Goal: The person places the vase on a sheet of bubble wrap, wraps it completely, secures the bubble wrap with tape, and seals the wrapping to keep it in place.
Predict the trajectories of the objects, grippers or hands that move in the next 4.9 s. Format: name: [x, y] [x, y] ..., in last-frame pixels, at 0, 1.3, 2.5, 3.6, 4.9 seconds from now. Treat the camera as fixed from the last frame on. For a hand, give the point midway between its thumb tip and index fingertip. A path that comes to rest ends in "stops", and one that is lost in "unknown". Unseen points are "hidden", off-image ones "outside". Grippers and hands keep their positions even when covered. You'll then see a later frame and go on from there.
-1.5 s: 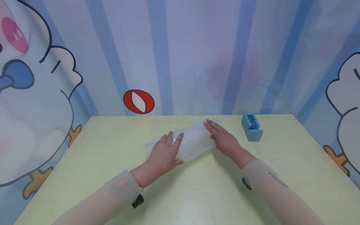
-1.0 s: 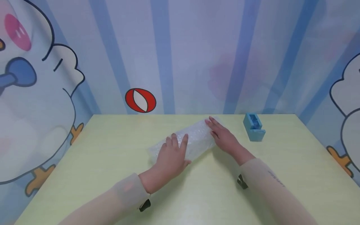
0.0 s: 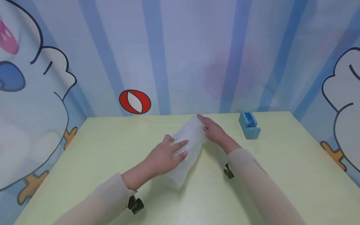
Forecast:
right hand: [199, 119] [184, 117] [182, 116] [180, 116] [187, 114]

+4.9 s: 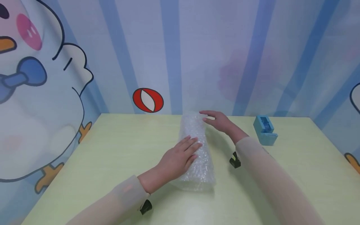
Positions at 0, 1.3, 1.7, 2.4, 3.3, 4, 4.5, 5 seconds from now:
piece of clear tape: hidden hidden hidden hidden hidden hidden [270, 142] [284, 134]
right hand: [199, 115] [238, 123] [254, 131] [265, 135] [261, 134] [262, 135] [263, 137] [276, 130]

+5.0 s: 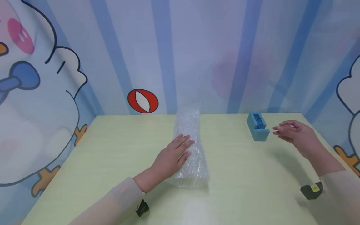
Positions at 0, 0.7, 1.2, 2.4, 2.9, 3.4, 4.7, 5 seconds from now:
piece of clear tape: [275, 130] [250, 115] [225, 121] [190, 124] [189, 128] [198, 132] [200, 142] [200, 143]
right hand: [268, 126] [245, 113] [220, 119] [187, 124] [187, 127] [200, 132] [199, 140] [198, 141]

